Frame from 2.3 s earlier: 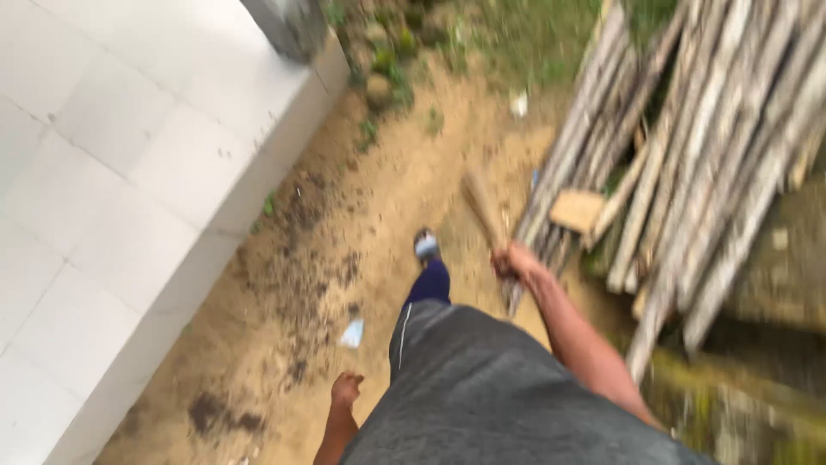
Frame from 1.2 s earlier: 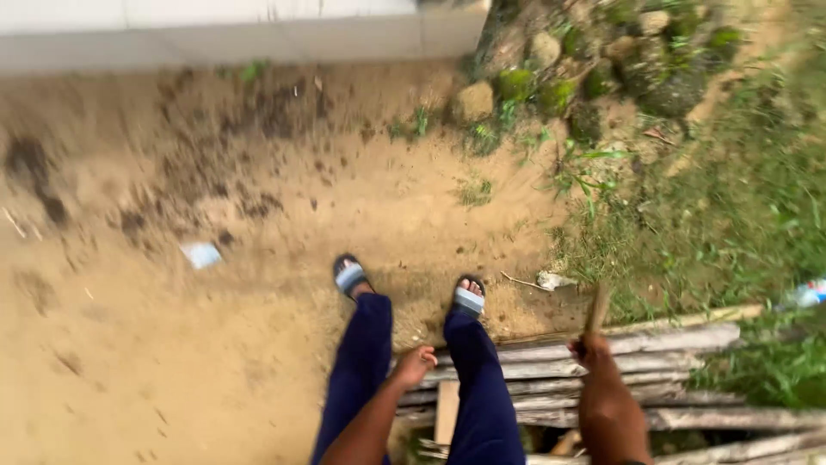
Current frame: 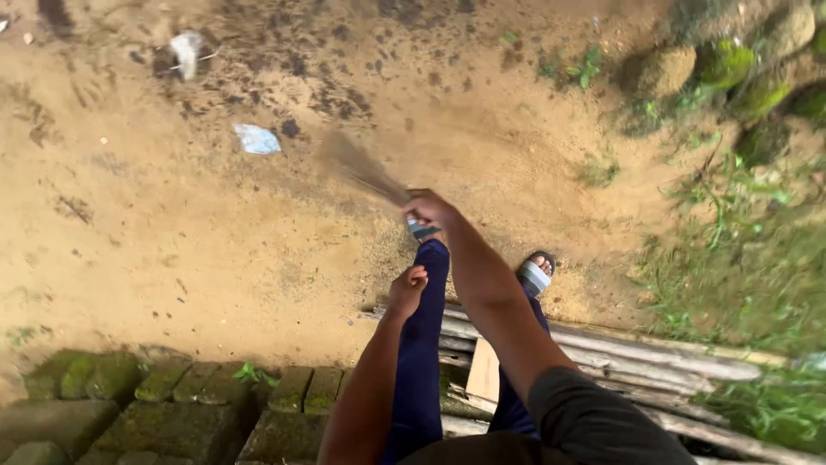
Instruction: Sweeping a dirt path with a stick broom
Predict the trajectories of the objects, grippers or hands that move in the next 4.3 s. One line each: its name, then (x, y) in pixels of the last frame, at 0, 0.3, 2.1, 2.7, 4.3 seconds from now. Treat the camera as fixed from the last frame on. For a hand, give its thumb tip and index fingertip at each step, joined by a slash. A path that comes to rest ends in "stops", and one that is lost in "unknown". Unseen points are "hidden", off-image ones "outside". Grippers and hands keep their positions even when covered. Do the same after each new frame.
stick broom: (372, 176) (538, 129) outside outside outside
left hand: (428, 277)/(424, 268) (392, 279)/(391, 269) (448, 192)/(444, 186) (391, 138)/(387, 138) (303, 11)/(301, 8)
right hand: (408, 206)/(414, 202) (545, 177)/(542, 175) (463, 14)/(458, 22) outside outside

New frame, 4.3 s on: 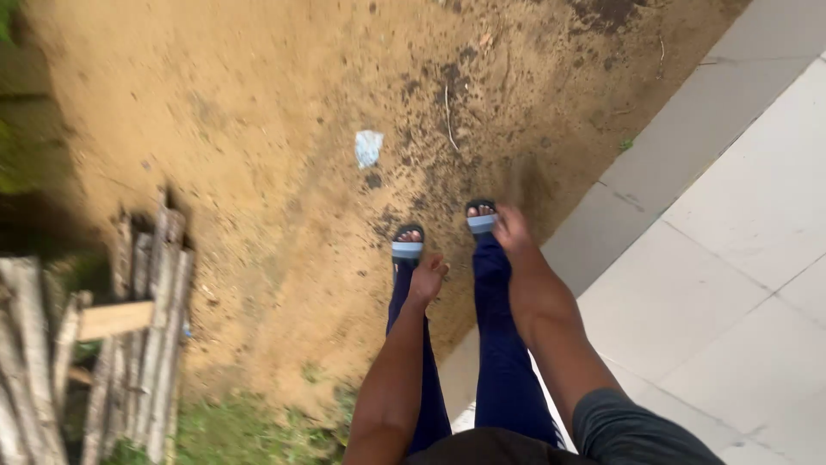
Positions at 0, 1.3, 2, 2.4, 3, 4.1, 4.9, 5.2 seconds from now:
stick broom: (521, 187) (415, 222) (384, 287) (397, 68) (243, 290) (250, 159) (245, 219) outside
left hand: (434, 260)/(439, 250) (487, 289)/(482, 281) (438, 302)/(436, 297) (422, 325)/(420, 320) (341, 330)/(334, 315) (315, 359)/(296, 337) (308, 309)/(308, 307) (305, 264)/(303, 261)
right hand: (488, 222)/(491, 205) (445, 238)/(455, 225) (407, 286)/(404, 281) (392, 110)/(408, 100) (268, 277)/(264, 277) (274, 164)/(282, 148) (272, 220)/(282, 215) (313, 40)/(323, 38)

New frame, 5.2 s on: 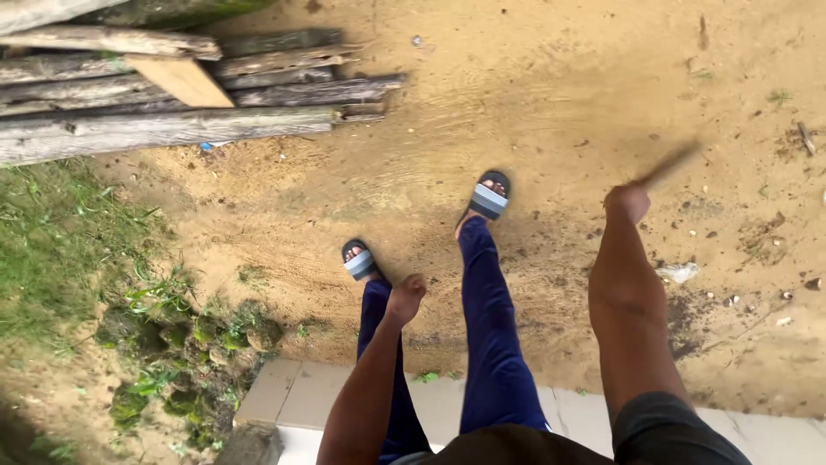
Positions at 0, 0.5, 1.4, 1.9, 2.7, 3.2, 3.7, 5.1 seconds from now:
stick broom: (666, 167) (490, 93) (554, 60) (526, 27) (707, 69) outside (748, 29) (817, 154)
left hand: (427, 283)/(425, 276) (462, 253)/(460, 243) (439, 193)/(433, 189) (446, 172)/(442, 162) (460, 128)/(444, 112) (568, 38)/(552, 35) (622, 51)/(592, 52) (662, 102)/(647, 88)
right hand: (616, 188)/(619, 194) (509, 156)/(509, 146) (552, 119)/(560, 120) (518, 112)/(511, 101) (637, 103)/(638, 106) (557, 50)/(557, 55) (680, 85)/(669, 87) (760, 175)/(738, 182)

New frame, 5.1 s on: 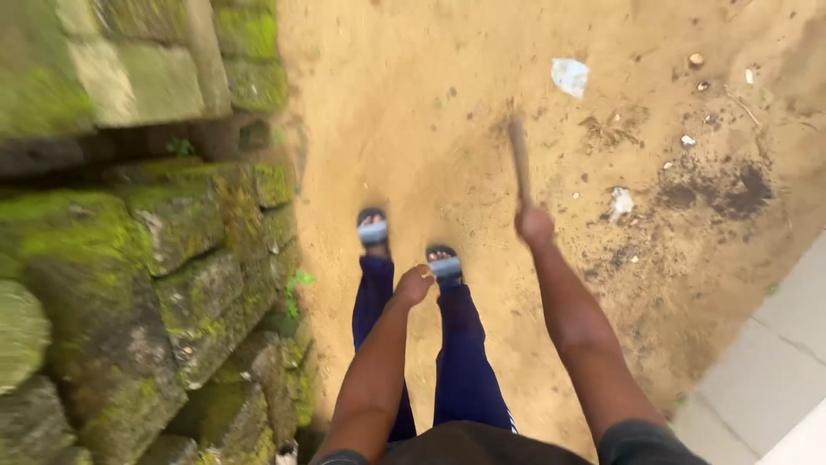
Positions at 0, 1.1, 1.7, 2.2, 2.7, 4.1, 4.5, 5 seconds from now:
stick broom: (520, 161) (474, 162) (502, 299) (547, 128) (554, 221) (654, 228) (669, 12) (624, 79)
left hand: (437, 278)/(431, 269) (378, 229)/(374, 222) (423, 206)/(422, 195) (464, 205)/(458, 193) (490, 209)/(483, 198) (561, 134)/(550, 129) (555, 126)/(545, 122) (584, 127)/(574, 123)
right hand: (516, 219)/(523, 219) (428, 183)/(436, 177) (472, 300)/(474, 300) (518, 176)/(522, 176) (521, 225)/(517, 222) (621, 215)/(620, 217) (649, 79)/(651, 70) (596, 117)/(592, 123)

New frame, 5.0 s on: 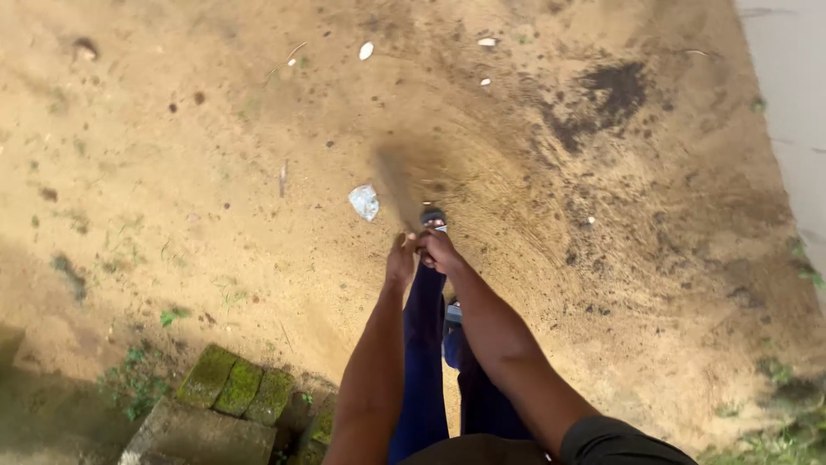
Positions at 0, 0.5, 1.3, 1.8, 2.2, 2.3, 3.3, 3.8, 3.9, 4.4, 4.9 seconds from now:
stick broom: (400, 187) (554, 166) (601, 163) (684, 170) (718, 158) (674, 86) outside outside outside outside outside
left hand: (417, 247)/(414, 238) (434, 247)/(427, 245) (496, 239)/(489, 232) (535, 232)/(522, 224) (539, 231)/(524, 224) (537, 231)/(521, 224) (459, 130)/(446, 128) (457, 107)/(447, 110) (473, 84)/(463, 86) outside outside
right hand: (413, 241)/(419, 238) (524, 189)/(521, 189) (567, 196)/(552, 190) (646, 224)/(649, 222) (673, 193)/(669, 197) (628, 126)/(624, 126) (464, 43)/(469, 47) outside outside/(665, 6) outside outside

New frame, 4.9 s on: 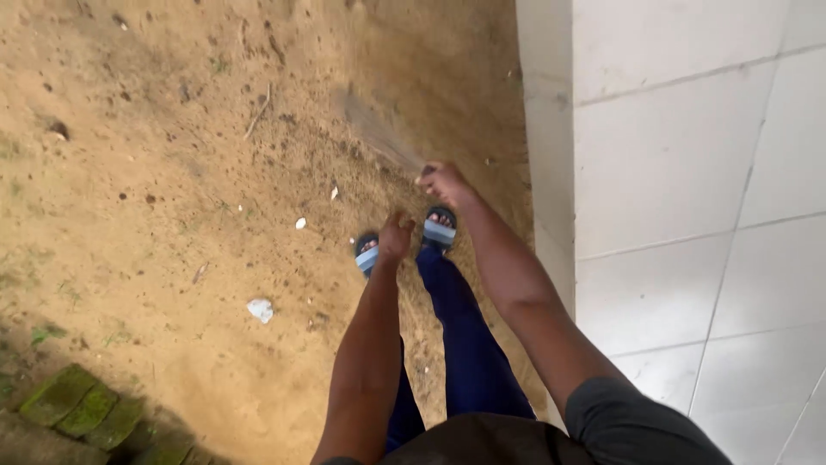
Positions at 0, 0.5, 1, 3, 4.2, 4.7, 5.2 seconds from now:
stick broom: (383, 137) (489, 98) (524, 13) (367, 79) outside (313, 111) (301, 150)
left hand: (412, 222)/(408, 213) (392, 184)/(369, 146) (370, 148)/(370, 134) (400, 31)/(386, 48) (415, 72)/(414, 75) (400, 109)/(413, 111) (368, 137)/(375, 135)
right hand: (422, 174)/(429, 170) (463, 141)/(471, 139) (487, 78)/(490, 84) (400, 39)/(390, 23) outside (338, 58)/(339, 56) (338, 127)/(340, 121)

